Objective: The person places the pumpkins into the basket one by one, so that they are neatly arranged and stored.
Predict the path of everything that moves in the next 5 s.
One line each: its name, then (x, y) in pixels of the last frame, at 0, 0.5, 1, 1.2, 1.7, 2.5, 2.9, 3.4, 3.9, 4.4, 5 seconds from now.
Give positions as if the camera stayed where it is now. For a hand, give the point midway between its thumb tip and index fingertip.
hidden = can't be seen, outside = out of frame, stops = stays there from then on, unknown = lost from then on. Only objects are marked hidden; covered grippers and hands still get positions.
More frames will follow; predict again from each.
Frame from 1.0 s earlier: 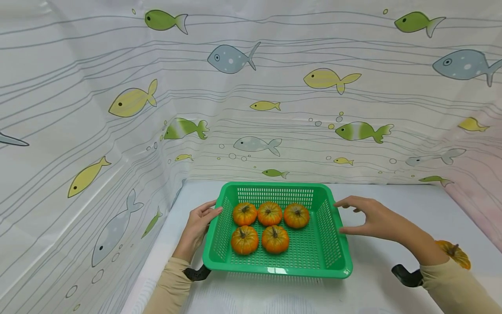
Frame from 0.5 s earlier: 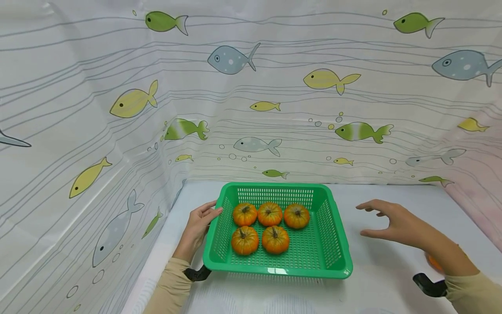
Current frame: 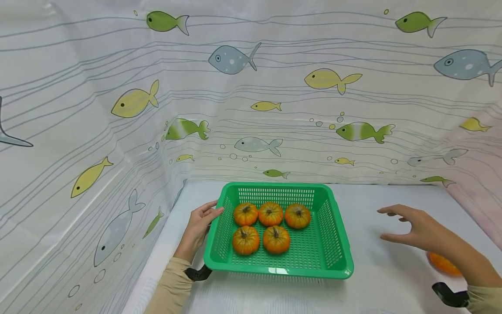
small orange pumpkin: (448, 260) (448, 260) (448, 260) (448, 260) (449, 258) (447, 257) (441, 254) (431, 249) (417, 243) (403, 237) (387, 230)
right hand: (375, 227) (401, 235) (425, 244) (431, 247) (439, 251) (436, 251) (429, 248) (421, 246) (407, 243) (393, 239) (375, 232)

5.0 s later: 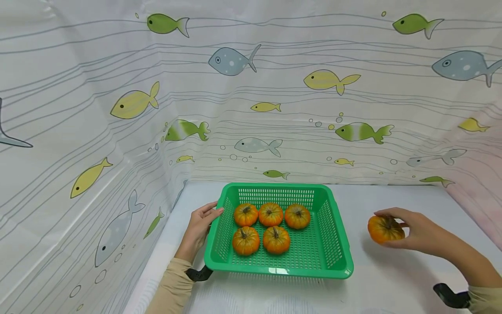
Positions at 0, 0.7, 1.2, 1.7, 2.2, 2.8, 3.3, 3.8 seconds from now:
small orange pumpkin: (386, 229) (367, 222) (357, 218) (342, 217) (321, 220) (305, 228) (301, 238) (301, 242)
right hand: (374, 232) (356, 225) (345, 222) (332, 222) (312, 225) (297, 232) (297, 242) (295, 248)

